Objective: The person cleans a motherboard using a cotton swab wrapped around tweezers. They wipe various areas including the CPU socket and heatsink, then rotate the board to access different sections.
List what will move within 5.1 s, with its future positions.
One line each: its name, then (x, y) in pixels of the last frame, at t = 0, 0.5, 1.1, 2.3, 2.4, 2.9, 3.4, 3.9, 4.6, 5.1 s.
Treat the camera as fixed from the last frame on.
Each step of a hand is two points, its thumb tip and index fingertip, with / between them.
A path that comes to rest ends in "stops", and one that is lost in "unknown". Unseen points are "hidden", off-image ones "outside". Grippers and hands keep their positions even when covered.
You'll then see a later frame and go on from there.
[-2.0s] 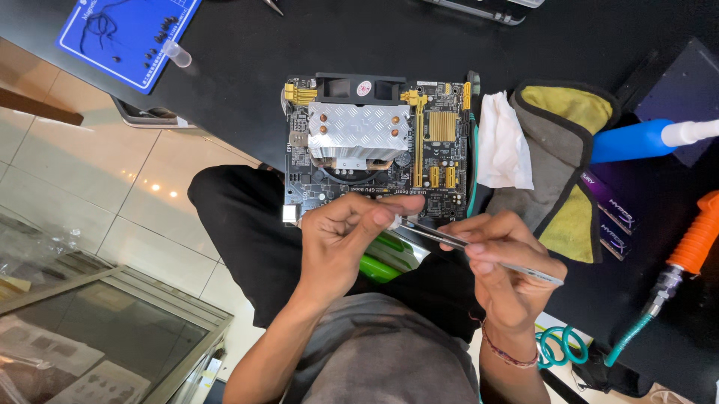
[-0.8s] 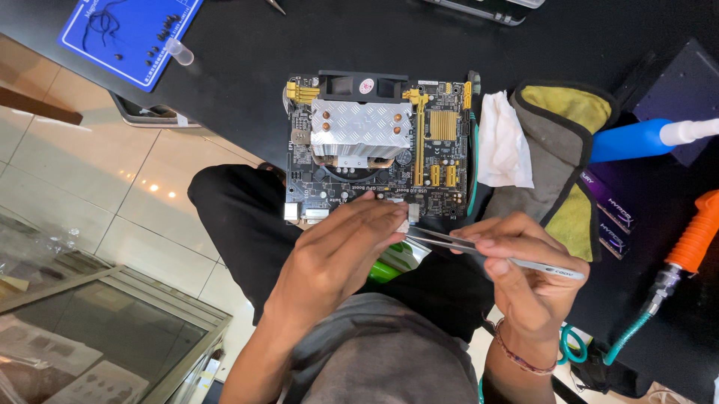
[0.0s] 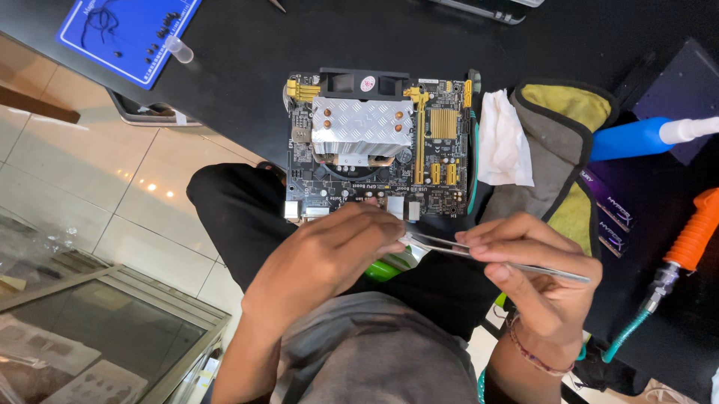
motherboard with CPU cooler: (377, 146) (377, 146) (377, 146) (371, 147) (373, 145) (372, 132) stops
long metal tweezers: (494, 257) (501, 260) (497, 237) (436, 223) (433, 219) (411, 219) (350, 234) (350, 230) (371, 227) (385, 236)
small white cotton wad: (404, 239) (409, 255) (410, 225) (383, 186) (383, 181) (356, 191) (312, 187) (320, 182) (320, 184) (332, 209)
left hand: (400, 249)/(398, 236) (403, 266)/(403, 247) (367, 222)/(381, 204) (351, 233)/(288, 179) (356, 232)/(291, 182) (361, 249)/(261, 196) (352, 240)/(283, 190) (353, 243)/(284, 190) (363, 244)/(286, 187) (370, 257)/(290, 190)
right hand: (490, 266)/(479, 255) (492, 272)/(476, 260) (490, 240)/(481, 232) (427, 212)/(419, 214) (421, 210)/(414, 210) (406, 223)/(404, 227) (343, 222)/(328, 219) (346, 222)/(330, 216) (361, 217)/(349, 212) (370, 229)/(358, 225)

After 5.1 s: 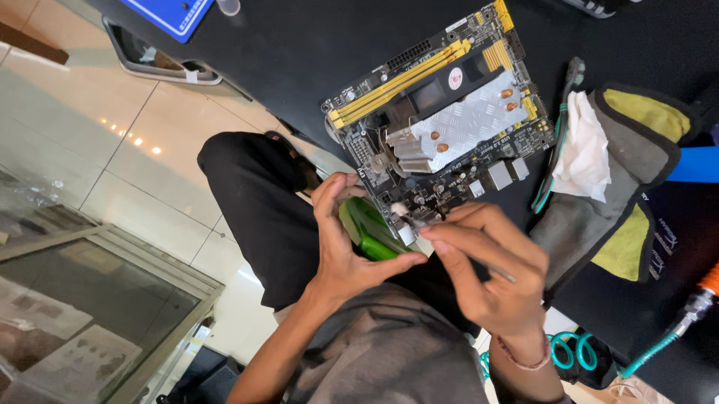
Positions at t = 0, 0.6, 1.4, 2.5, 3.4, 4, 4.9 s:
long metal tweezers: (460, 247) (503, 236) (481, 236) (505, 232) (492, 230) (504, 242) (526, 216)
small white cotton wad: (399, 209) (446, 184) (414, 199) (464, 171) (457, 171) (452, 191) (455, 179)
left hand: (420, 260)/(340, 178) (409, 238)/(343, 180) (405, 223)/(348, 173) (407, 220)/(357, 168) (410, 219)/(359, 168) (408, 219)/(362, 171) (410, 207)/(392, 186)
right hand: (443, 236)/(427, 230) (492, 219)/(480, 215) (467, 228)/(455, 224) (495, 216)/(480, 214) (482, 213)/(473, 214) (484, 232)/(478, 225) (514, 210)/(509, 202)

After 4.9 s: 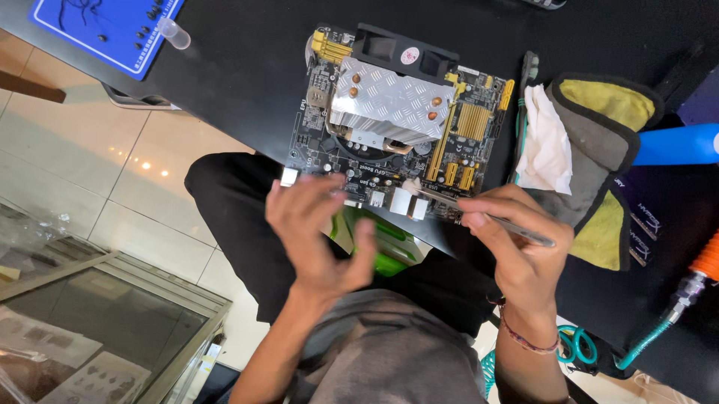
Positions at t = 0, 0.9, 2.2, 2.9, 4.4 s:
motherboard with CPU cooler: (395, 128) (396, 131) (403, 138) (393, 151) (381, 154)
long metal tweezers: (483, 217) (515, 228) (503, 261) (476, 243) (483, 217)
small white cotton wad: (411, 186) (438, 178) (452, 200) (430, 207) hidden
left hand: (367, 219)/(345, 200) (413, 213)/(389, 201) (413, 234)/(376, 195) (397, 229)/(370, 204) (353, 219)/(357, 192)
right hand: (471, 211)/(466, 204) (498, 215)/(497, 209) (498, 253)/(489, 248) (454, 229)/(452, 228) (457, 199)/(453, 196)

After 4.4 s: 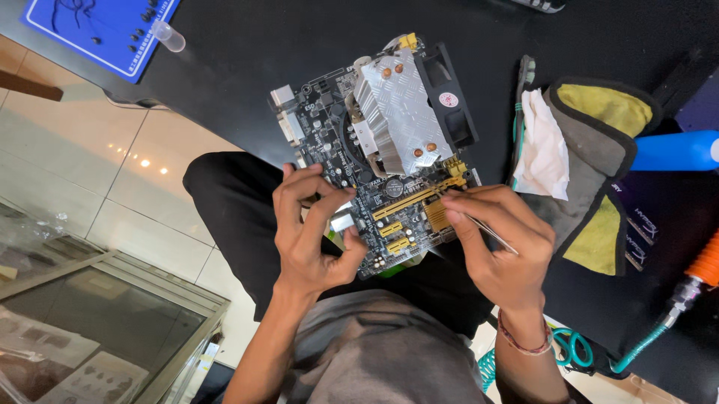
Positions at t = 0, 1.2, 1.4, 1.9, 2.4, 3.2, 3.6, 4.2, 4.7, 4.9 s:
motherboard with CPU cooler: (376, 157) (387, 156) (385, 152) (387, 143) (389, 157) (395, 158) stops
long metal tweezers: (477, 223) (498, 234) (505, 220) (498, 231) (501, 230) (541, 231) (544, 268) (545, 238) (544, 244) (544, 244)
small white cotton wad: hidden (422, 198) (451, 179) (441, 195) (437, 208) (503, 237) (535, 252) (555, 246) hidden hidden
left hand: (347, 224)/(351, 197) (370, 199)/(358, 169) (438, 222)/(412, 192) (449, 244)/(391, 175) (441, 227)/(400, 187) (494, 208)/(511, 215) (536, 236)/(524, 242) (559, 280)/(526, 279) (385, 186)/(383, 180) (389, 181)/(375, 187)
right hand: (452, 205)/(448, 202) (481, 230)/(477, 224) (493, 212)/(492, 208) (487, 225)/(484, 220) (504, 235)/(498, 225) (547, 245)/(563, 235) (551, 266)/(556, 267) (542, 244)/(533, 253) (432, 195)/(452, 198) (415, 192)/(451, 190)

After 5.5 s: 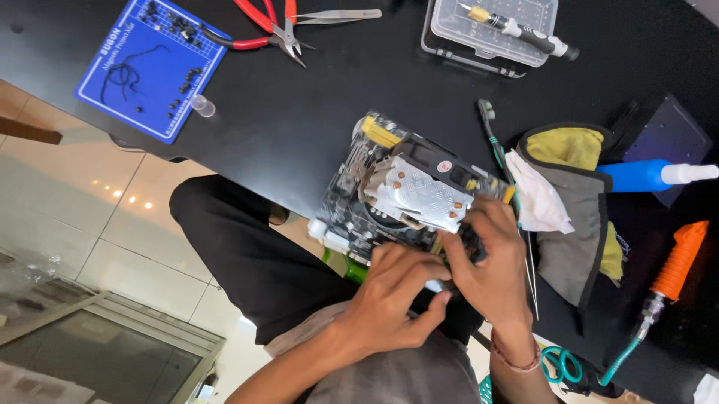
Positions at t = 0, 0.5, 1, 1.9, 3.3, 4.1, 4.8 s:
motherboard with CPU cooler: (413, 204) (414, 209) (410, 208) (399, 206) (410, 208) stops
left hand: (445, 289)/(447, 277) (334, 201)/(331, 189) (345, 203)/(347, 188) (346, 204)/(344, 204) (352, 199)/(347, 220) (354, 193)/(357, 185) (345, 187)/(352, 200)
right hand: (446, 229)/(455, 225) (439, 221)/(438, 209) (443, 203)/(438, 199) (437, 202)/(432, 210) (439, 199)/(441, 208) (441, 204)/(442, 197) (438, 195)/(442, 207)

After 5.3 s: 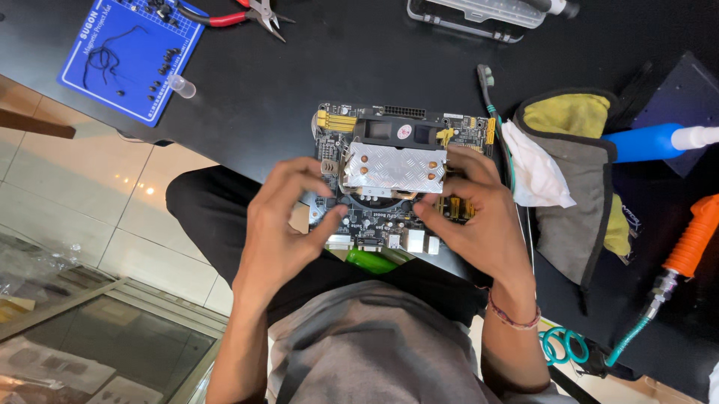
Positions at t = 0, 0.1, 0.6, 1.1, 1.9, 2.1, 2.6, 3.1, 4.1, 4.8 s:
left hand: (340, 207)/(326, 194) (342, 206)/(336, 198) (344, 203)/(344, 198) (346, 200)/(344, 201) (354, 204)/(342, 195) (348, 201)/(344, 197) (351, 201)/(345, 196) (342, 207)/(353, 200) (331, 201)/(344, 207) (346, 206)/(354, 207)
right hand: (418, 210)/(429, 202) (407, 215)/(418, 204) (400, 212)/(413, 200) (401, 211)/(411, 205) (404, 210)/(413, 204) (403, 211)/(413, 204) (403, 208)/(412, 202) (403, 211)/(414, 202) (404, 208)/(413, 205) (414, 196)/(418, 191)

